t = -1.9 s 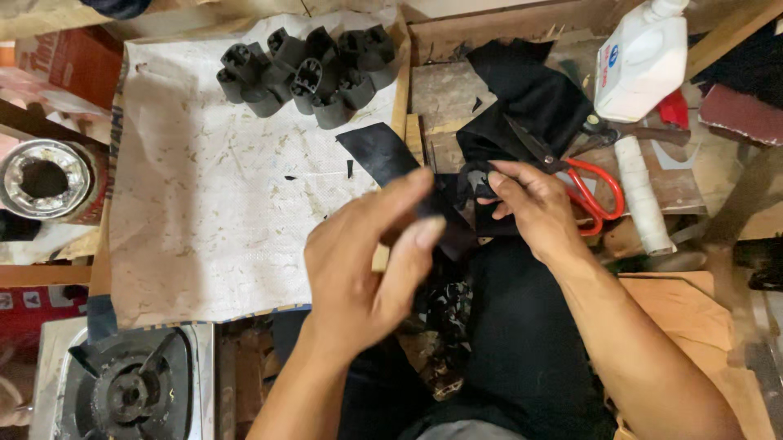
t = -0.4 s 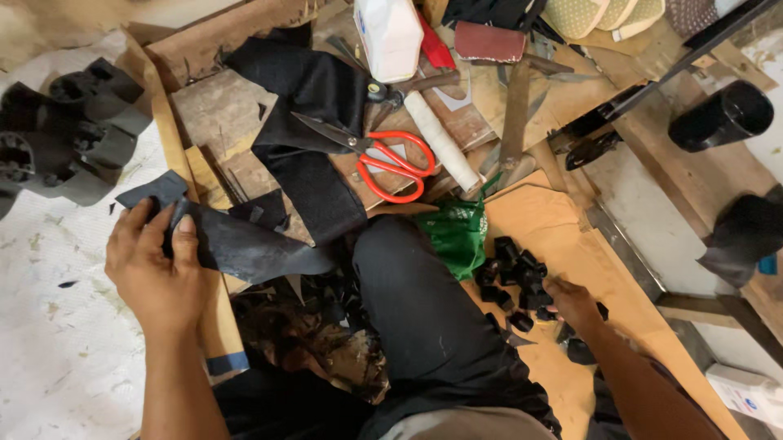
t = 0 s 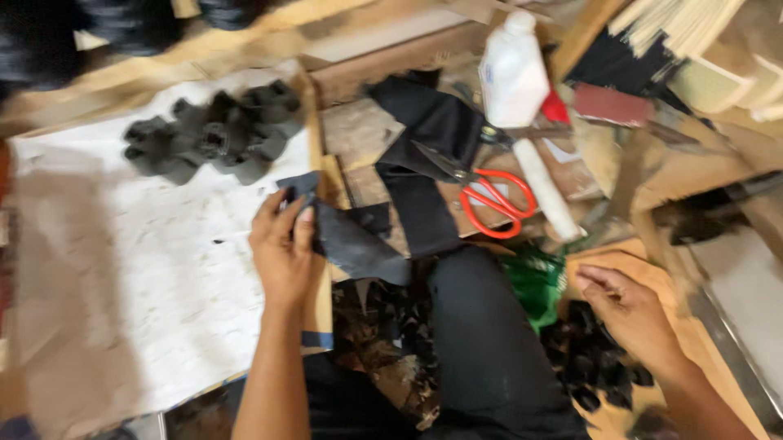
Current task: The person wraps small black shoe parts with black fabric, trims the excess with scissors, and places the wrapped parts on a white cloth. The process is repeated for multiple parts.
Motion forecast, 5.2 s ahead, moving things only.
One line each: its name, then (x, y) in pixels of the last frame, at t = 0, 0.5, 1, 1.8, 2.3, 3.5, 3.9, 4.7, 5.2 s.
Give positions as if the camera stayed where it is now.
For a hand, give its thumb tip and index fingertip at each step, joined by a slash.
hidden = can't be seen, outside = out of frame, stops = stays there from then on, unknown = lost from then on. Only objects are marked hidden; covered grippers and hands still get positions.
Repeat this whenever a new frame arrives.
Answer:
red-handled scissors: (466, 178) (466, 178) (466, 178) (467, 178) (479, 174) (459, 237) (481, 279) (482, 287) (478, 285)
long black fabric strip: (346, 238) (364, 243) (370, 233) (370, 251) (377, 269) (397, 267) (392, 268) (400, 281) (402, 289)
left hand: (307, 213)/(302, 199) (340, 241)/(339, 215) (348, 240)/(365, 241) (384, 238)/(377, 236) (358, 238)/(354, 234) (390, 264)/(393, 255) (378, 260)/(384, 254) (393, 269)/(391, 268) (400, 271)/(399, 270)
right hand: (579, 280)/(576, 267) (380, 207)/(370, 210) (391, 220)/(382, 214) (464, 194)/(466, 170) (499, 205)/(494, 184) (460, 257)/(460, 259) (510, 300)/(487, 290) (488, 317)/(497, 312) (501, 310)/(484, 300)

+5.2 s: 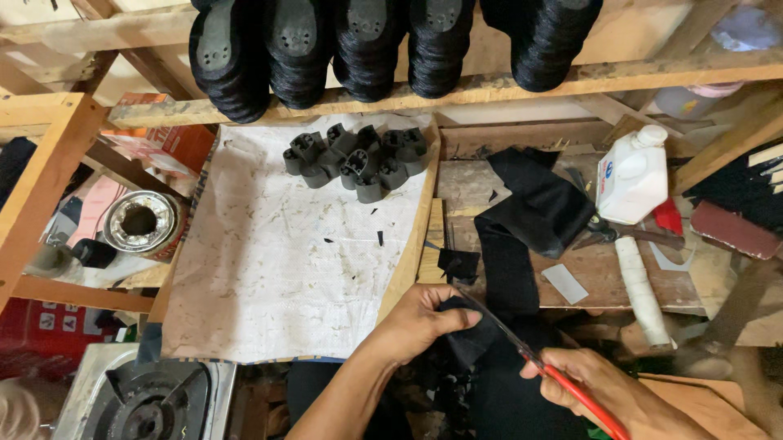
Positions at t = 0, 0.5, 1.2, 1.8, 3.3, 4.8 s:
red-handled scissors: (538, 361) (540, 361) (534, 350) (554, 256) stops
long black fabric strip: (471, 335) (471, 336) (477, 338) (500, 317) (478, 327) (498, 346)
black plastic shoe heel: (307, 147) (307, 147) (307, 147) (307, 147) (374, 235) (452, 322)
left hand: (474, 319)/(473, 317) (475, 320)/(479, 318) (479, 322)/(483, 318) (484, 309)/(480, 300) (379, 231)/(378, 212) (447, 332)/(452, 300)
right hand: (558, 390)/(542, 376) (561, 390)/(547, 378) (535, 372)/(539, 376) (523, 326)/(523, 300) (490, 325)/(487, 309) (482, 333)/(487, 330)

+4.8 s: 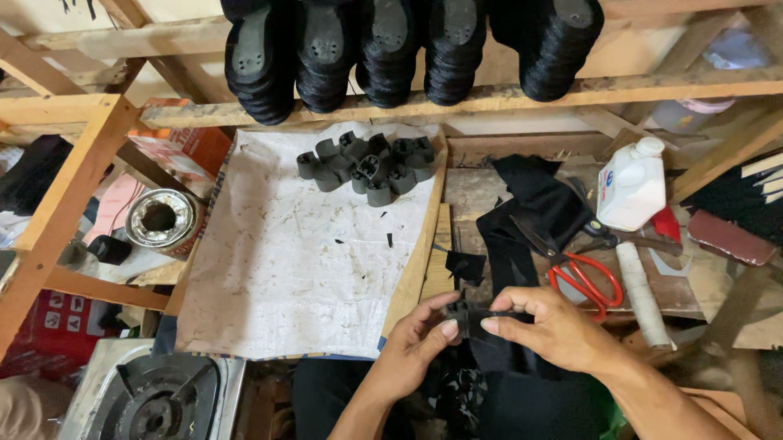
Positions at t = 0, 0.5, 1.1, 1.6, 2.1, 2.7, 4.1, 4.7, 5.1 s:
long black fabric strip: (504, 342) (502, 344) (501, 343) (502, 349) (501, 359) (508, 375) (513, 397) (505, 391) (512, 399)
black plastic shoe heel: (460, 318) (459, 317) (463, 316) (466, 320) (466, 329) (458, 355) (465, 379) (463, 363) (464, 355)
left hand: (455, 327)/(459, 298) (455, 325)/(459, 297) (458, 325)/(460, 297) (478, 336)/(467, 301) (479, 349)/(466, 307) (466, 375)/(465, 327) (461, 406)/(467, 355) (467, 380)/(467, 342) (473, 381)/(463, 339)
right hand: (488, 329)/(493, 328) (485, 325)/(491, 325) (486, 322)/(494, 322) (488, 329)/(497, 323) (487, 339)/(494, 332) (502, 356)/(503, 349) (515, 374)/(518, 366) (513, 380)/(516, 369) (525, 390)/(529, 384)

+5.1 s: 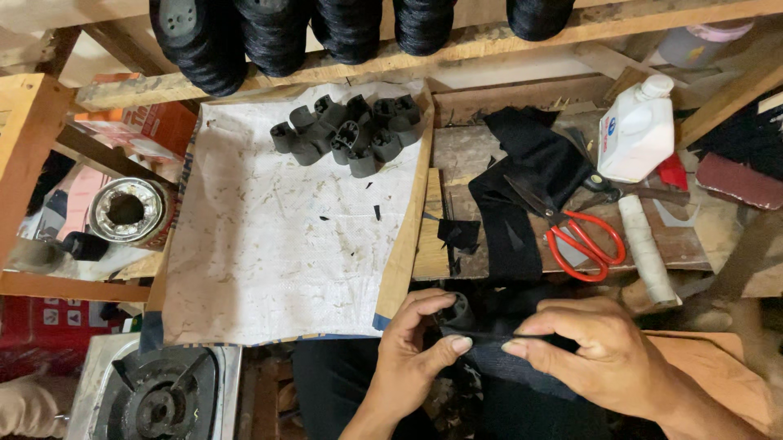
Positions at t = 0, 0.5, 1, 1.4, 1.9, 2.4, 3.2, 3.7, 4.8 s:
long black fabric strip: (508, 359) (507, 355) (514, 360) (505, 358) (503, 359) (509, 374) (504, 349) (507, 375) (484, 325)
black plastic shoe heel: (456, 320) (459, 344) (466, 342) (465, 327) (453, 331) (463, 357) (459, 324) (459, 356) (415, 296)
left hand: (468, 344)/(456, 303) (462, 369)/(459, 327) (460, 363)/(462, 313) (465, 348)/(454, 290) (462, 356)/(445, 314) (454, 380)/(454, 332) (468, 345)/(450, 299) (454, 379)/(455, 329) (422, 310)/(410, 275)
right hand: (520, 351)/(524, 344) (513, 331)/(515, 323) (499, 330)/(501, 325) (493, 332)/(500, 325) (511, 345)/(516, 337) (496, 346)/(499, 344) (494, 349)/(497, 333) (495, 353)/(505, 349) (523, 333)/(517, 305)

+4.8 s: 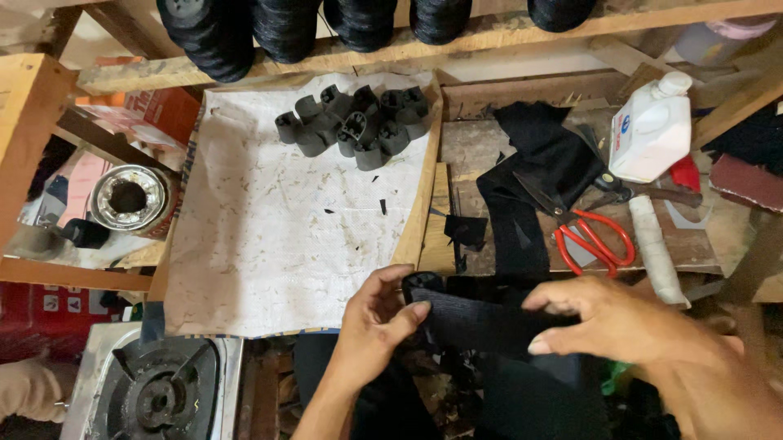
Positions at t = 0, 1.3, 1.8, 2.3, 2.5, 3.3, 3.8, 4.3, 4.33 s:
red-handled scissors: (565, 218) (594, 270) (499, 379) (498, 364) (497, 357) (495, 351) (487, 341) stops
long black fabric strip: (492, 325) (490, 215) (497, 212) stops
black plastic shoe heel: (422, 293) (415, 249) (417, 252) (418, 252) (423, 255) stops
left hand: (428, 309)/(416, 272) (421, 262)/(404, 233) (422, 266)/(406, 234) (421, 267)/(407, 234) (426, 271)/(412, 238) stops
right hand: (531, 334)/(525, 305) (629, 311)/(618, 287) (511, 366)/(492, 380) (506, 370)/(491, 377) (507, 383)/(491, 369) (506, 372)/(493, 368) (493, 348)/(486, 358) (497, 357)/(486, 354) (496, 357)/(487, 353)

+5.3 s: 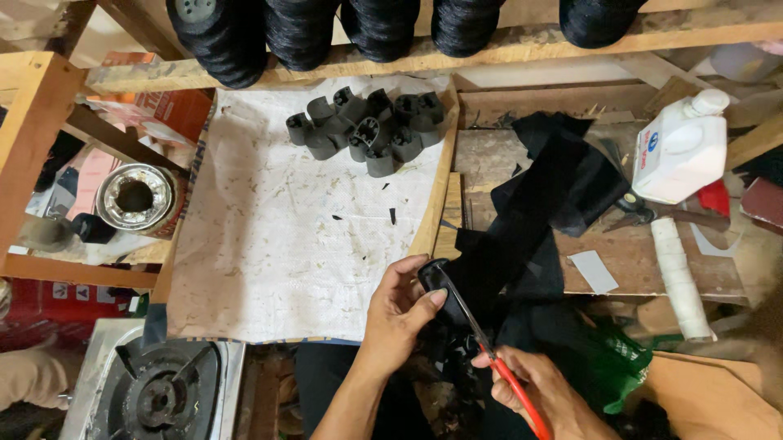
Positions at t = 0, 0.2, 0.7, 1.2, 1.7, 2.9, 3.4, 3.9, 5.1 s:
red-handled scissors: (491, 353) (490, 357) (490, 345) (520, 299) (539, 221) (538, 223) (538, 223) (538, 221) (500, 336)
black plastic shoe heel: (436, 281) (427, 278) (440, 289) (434, 276) (436, 264) (466, 301) (445, 313) (435, 314) (430, 308)
left hand: (440, 296)/(428, 261) (432, 294)/(419, 257) (446, 306)/(433, 266) (428, 285)/(417, 253) (441, 285)/(423, 234) (475, 327)/(446, 263) (452, 317)/(440, 269) (435, 320)/(429, 270) (444, 322)/(417, 264)
right hand: (497, 379)/(486, 369) (499, 363)/(484, 366) (501, 354)/(485, 361) (529, 330)/(512, 320) (535, 258)/(551, 229) (491, 313)/(490, 293) (509, 300)/(504, 285) (559, 255)/(567, 236) (494, 385)/(513, 321)

